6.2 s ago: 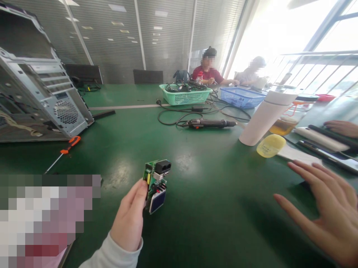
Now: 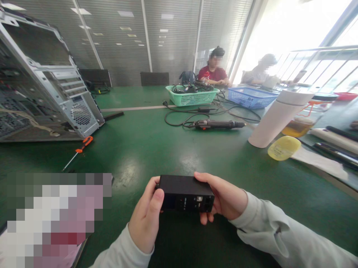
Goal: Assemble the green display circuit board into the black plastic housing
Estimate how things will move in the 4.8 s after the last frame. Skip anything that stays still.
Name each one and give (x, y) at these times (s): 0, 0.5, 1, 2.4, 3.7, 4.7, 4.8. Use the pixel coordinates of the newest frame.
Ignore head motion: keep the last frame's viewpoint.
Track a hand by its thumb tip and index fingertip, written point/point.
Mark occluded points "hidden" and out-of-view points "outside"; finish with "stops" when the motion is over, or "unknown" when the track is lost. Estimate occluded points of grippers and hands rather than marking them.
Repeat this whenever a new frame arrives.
green display circuit board: (183, 203) (188, 185) (189, 186) (160, 184) (160, 184) (168, 177) (178, 187)
black plastic housing: (185, 194) (190, 187) (192, 190) (207, 186) (240, 176) (328, 196) (328, 196)
left hand: (160, 184)/(168, 182) (178, 197)/(173, 184) (175, 189)/(175, 189) (150, 184)/(163, 182) (146, 182)/(161, 178) (164, 180)/(165, 175) (176, 192)/(173, 184)
right hand: (189, 172)/(191, 194) (188, 195)/(192, 173) (190, 189)/(194, 174) (204, 157)/(200, 176) (242, 184)/(247, 171) (291, 190)/(288, 168) (257, 199)/(249, 176)

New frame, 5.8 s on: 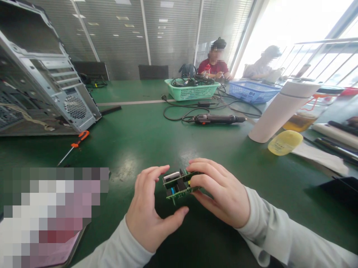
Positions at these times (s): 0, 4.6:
black plastic housing: (341, 192) (183, 187)
left hand: (179, 203)/(169, 170) (150, 175)/(162, 168)
right hand: (195, 185)/(191, 187) (190, 195)/(182, 177)

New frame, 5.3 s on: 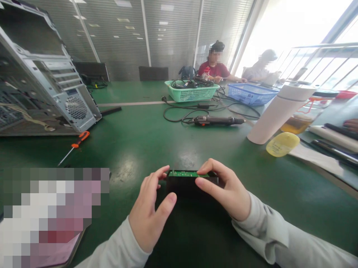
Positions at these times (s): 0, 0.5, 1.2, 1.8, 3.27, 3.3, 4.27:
green display circuit board: (187, 174) (190, 193) (187, 180) (188, 184) (159, 179) stops
black plastic housing: (190, 183) (197, 189) (189, 181) (192, 191) (203, 180) (204, 175) (197, 175)
left hand: (167, 189)/(167, 170) (158, 180)/(167, 171) (171, 187)/(171, 176) (175, 185)/(174, 185) unknown
right hand: (195, 179)/(202, 179) (195, 170)/(192, 191) (193, 191)/(191, 168) (196, 190)/(194, 161) (203, 161)/(197, 161) (205, 157)/(199, 160) (202, 165)/(183, 181)

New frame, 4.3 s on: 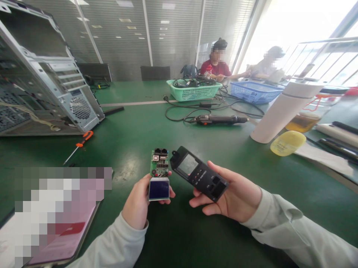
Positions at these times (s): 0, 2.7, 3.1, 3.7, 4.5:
green display circuit board: (159, 176) (161, 175) (161, 176) (161, 164) (179, 185)
black plastic housing: (199, 174) outside stops
left hand: (155, 173)/(170, 179) (155, 171)/(169, 177) (156, 174)/(170, 175) (158, 170)/(165, 168) (172, 190)/(175, 175)

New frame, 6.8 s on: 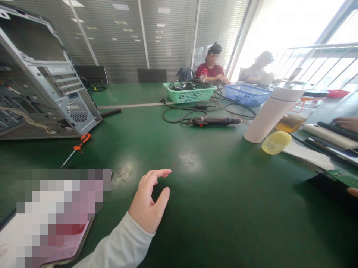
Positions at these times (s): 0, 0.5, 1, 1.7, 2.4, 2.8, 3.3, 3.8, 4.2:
green display circuit board: hidden hidden hidden (178, 176) (185, 188) (184, 187) (185, 183) (186, 178) (188, 179)
black plastic housing: (335, 188) hidden hidden (181, 177) (189, 186) (188, 186) (185, 181) (188, 179) (191, 179)
left hand: (164, 187)/(170, 173) (163, 187)/(170, 173) (164, 187)/(170, 174) (174, 189)/(164, 161) (161, 177)/(173, 180) (161, 175)/(174, 177) (164, 177)/(171, 173) (177, 190)/(170, 178) (177, 189)/(172, 184)

